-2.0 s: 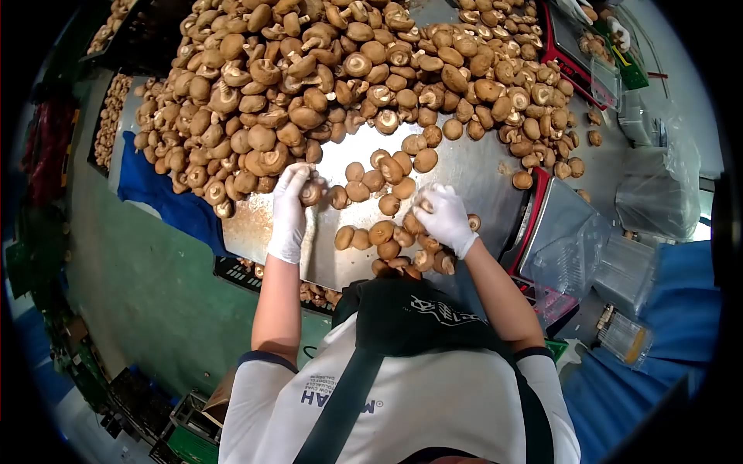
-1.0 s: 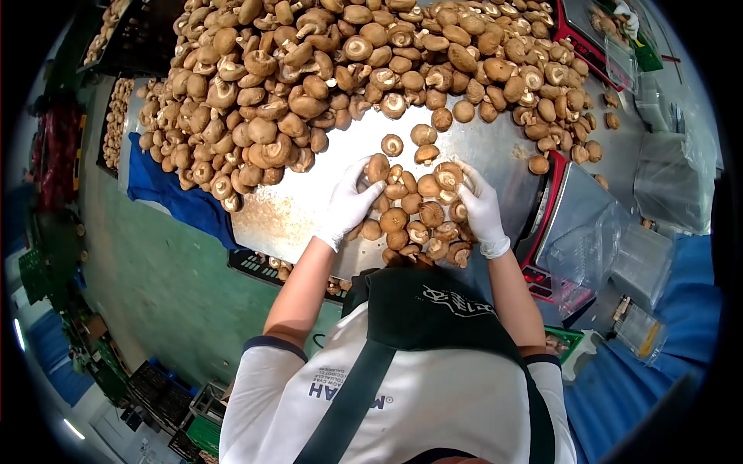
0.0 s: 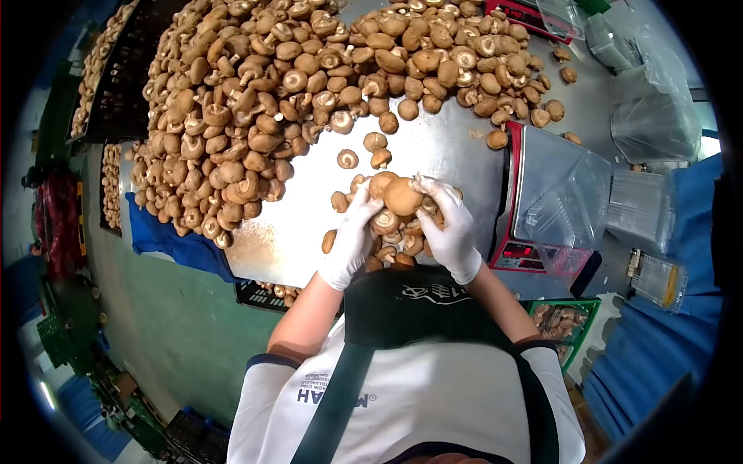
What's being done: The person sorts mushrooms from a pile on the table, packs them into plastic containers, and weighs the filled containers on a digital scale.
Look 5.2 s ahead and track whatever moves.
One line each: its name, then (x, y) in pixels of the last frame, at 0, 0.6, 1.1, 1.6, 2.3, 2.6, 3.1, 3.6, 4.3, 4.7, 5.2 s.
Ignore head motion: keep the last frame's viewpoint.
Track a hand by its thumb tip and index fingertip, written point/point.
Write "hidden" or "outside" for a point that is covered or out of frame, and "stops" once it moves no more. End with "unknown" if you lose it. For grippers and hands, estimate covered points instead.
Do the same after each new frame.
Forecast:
handful of mushrooms: hidden (287, 223) (311, 258) (301, 252) (339, 279) (324, 273) (318, 272) (313, 262) (427, 235) (574, 216) (554, 208)
left hand: (381, 196)/(387, 175) (252, 214)/(292, 202) (300, 250)/(308, 236) (289, 246)/(295, 230) (348, 292)/(347, 263) (330, 276)/(325, 251) (319, 274)/(314, 248) (298, 262)/(310, 231) (454, 277)/(435, 203) (323, 210)/(316, 191) (254, 227)/(270, 223)
right hand: (423, 207)/(423, 180) (453, 246)/(472, 206) (429, 210)/(432, 189) (414, 191)/(409, 169) (421, 250)/(421, 215) (417, 273)/(419, 261) (321, 248)/(305, 236) (358, 220)/(353, 211) (438, 226)/(431, 194) (566, 215)/(579, 196) (563, 213)/(574, 193)

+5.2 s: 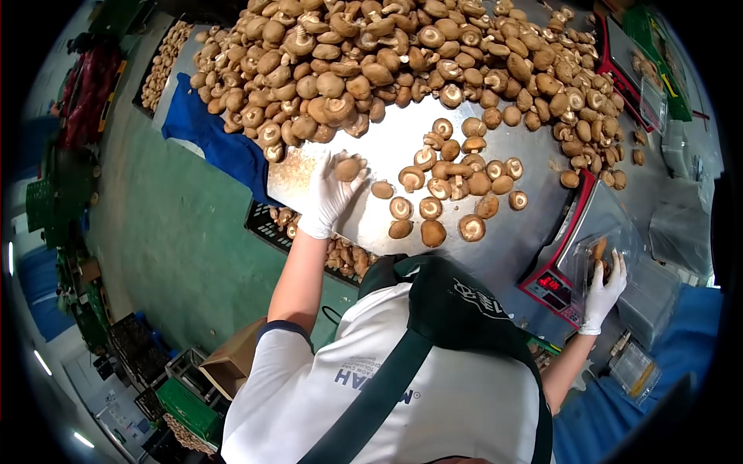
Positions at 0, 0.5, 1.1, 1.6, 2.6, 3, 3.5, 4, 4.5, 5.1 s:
bunch of brown mushrooms: (347, 169) (367, 184) (368, 213) (455, 216) (609, 281) (601, 281) stops
round shiitake mushroom: (471, 227) (456, 212) (438, 194) (475, 202) (474, 229) (474, 229) (474, 229) (474, 229) (474, 229) hidden
left hand: (327, 151)/(346, 154) (373, 183)/(372, 168) (355, 192)/(384, 196) (446, 210)/(461, 196) (379, 205)/(380, 187) (398, 215)/(407, 202) (466, 243)/(479, 231) (411, 163)/(413, 149) (466, 188)/(473, 153) (394, 204)/(371, 162)
right hand: (602, 265)/(616, 253) (453, 237)/(451, 224) (445, 189)/(433, 181) (487, 204)/(468, 187) (602, 279)/(625, 267) (582, 265)/(592, 245) (489, 250)/(501, 227) (602, 283)/(616, 271) (489, 199)/(512, 178) (487, 169)/(489, 152)

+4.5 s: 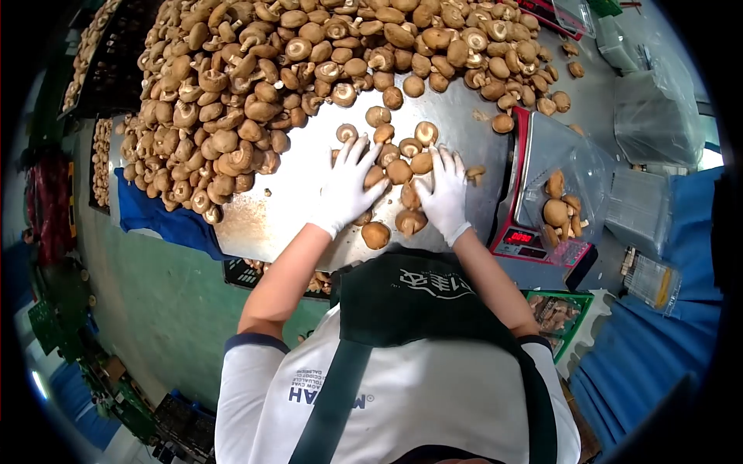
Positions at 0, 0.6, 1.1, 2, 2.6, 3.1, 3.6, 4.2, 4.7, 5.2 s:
dark brown mushroom: (375, 234) (375, 234) (375, 234) (361, 254) hidden hidden hidden hidden hidden hidden
left hand: (385, 181)/(379, 145) (323, 225)/(287, 195) (352, 140)/(355, 119) (348, 273)/(337, 231) (285, 236)/(259, 218) (362, 145)/(349, 118) (393, 200)/(381, 172) (331, 160)/(330, 140) (378, 204)/(373, 177) (378, 211)/(374, 183)
right hand: (417, 180)/(433, 150) (402, 153)/(398, 135) (389, 114)/(388, 97) (366, 251)/(356, 228) (435, 213)/(432, 186) (413, 177)/(416, 163) (389, 155)/(382, 134) (397, 169)/(386, 148) (430, 176)/(426, 135) (589, 211)/(592, 183)

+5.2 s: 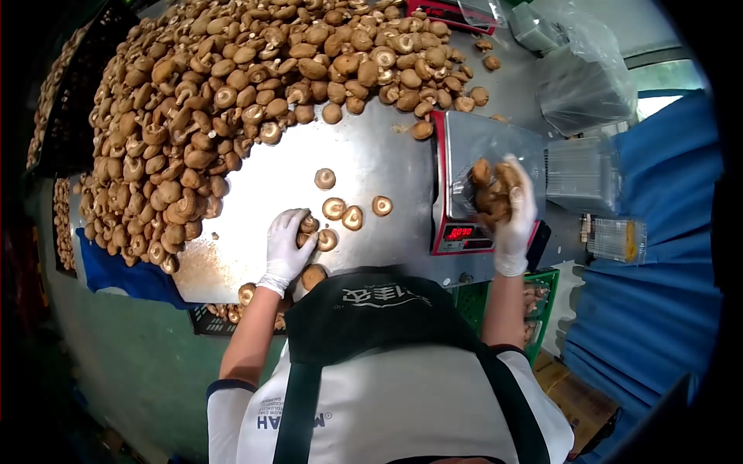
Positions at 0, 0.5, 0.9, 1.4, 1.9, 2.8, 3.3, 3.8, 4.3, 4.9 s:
small cluster of mushrooms: hidden hidden hidden hidden hidden hidden (256, 239) (256, 239) (220, 239) (217, 288)
left hand: (315, 235)/(307, 210) (275, 310)/(228, 284) (307, 295)/(266, 272) (283, 267)/(271, 257) (289, 261)/(279, 242) (263, 261)/(252, 243) (256, 324)/(258, 311) (231, 336)/(231, 327) (237, 336)/(240, 327) (227, 327)/(227, 313)
right hand: (511, 184)/(510, 157) (379, 221)/(378, 175) (328, 261)/(301, 219) (325, 255)/(306, 226) (328, 186)/(326, 155) (363, 230)/(360, 185) (296, 315)/(263, 276) (328, 223)/(316, 174) (241, 244)/(212, 226) (223, 294)/(197, 258)

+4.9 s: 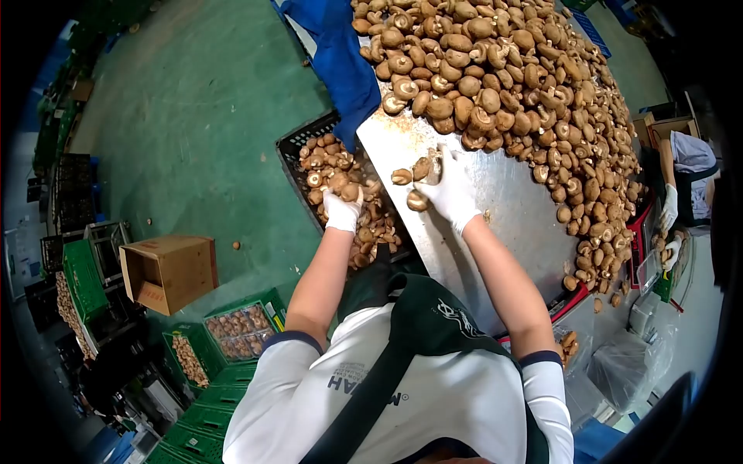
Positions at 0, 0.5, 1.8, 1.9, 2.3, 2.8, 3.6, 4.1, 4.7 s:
left hand: (329, 185)/(341, 178) (328, 178)/(329, 173) (576, 77)/(570, 39) (574, 92)/(574, 60) (578, 174)/(591, 159) (541, 229)/(556, 216) (515, 232)/(527, 211) (471, 239)/(474, 229) (532, 216)/(542, 204)
right hand: (416, 185)/(439, 145) (422, 165)/(437, 143) (624, 163)/(637, 158) (601, 134)/(612, 124) (565, 186)/(580, 181) (541, 240)/(567, 231) (541, 252)/(559, 242) (544, 299)/(556, 292) (533, 264)/(544, 256)

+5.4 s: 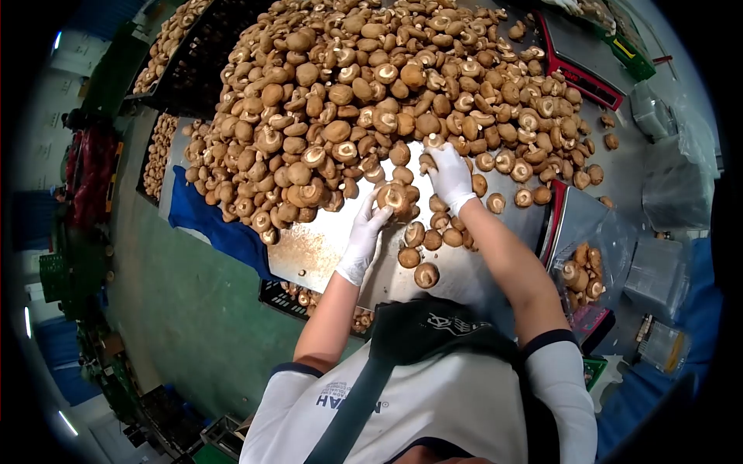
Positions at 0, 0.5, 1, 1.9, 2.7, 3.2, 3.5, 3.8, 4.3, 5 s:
clear plastic clamshell container: (592, 264) (592, 264) (592, 264) (604, 275) (608, 282) (604, 267) (606, 269) (608, 268) (602, 268) (619, 272)
left hand: (390, 205)/(386, 187) (399, 236)/(414, 224) (380, 239)/(383, 220) (575, 284)/(592, 246) (571, 276)/(587, 256) (578, 278)/(593, 254) (583, 274)/(593, 244) (566, 280)/(567, 249) (556, 248)/(558, 256) (619, 230)/(621, 216)
right hand: (431, 167)/(428, 151) (433, 255)/(430, 233) (420, 159)/(419, 158) (589, 308)/(616, 293) (607, 326)/(621, 313) (602, 284)/(605, 272) (598, 284)/(608, 262) (610, 285)/(624, 261) (630, 293)/(627, 282) (585, 280)/(589, 271)

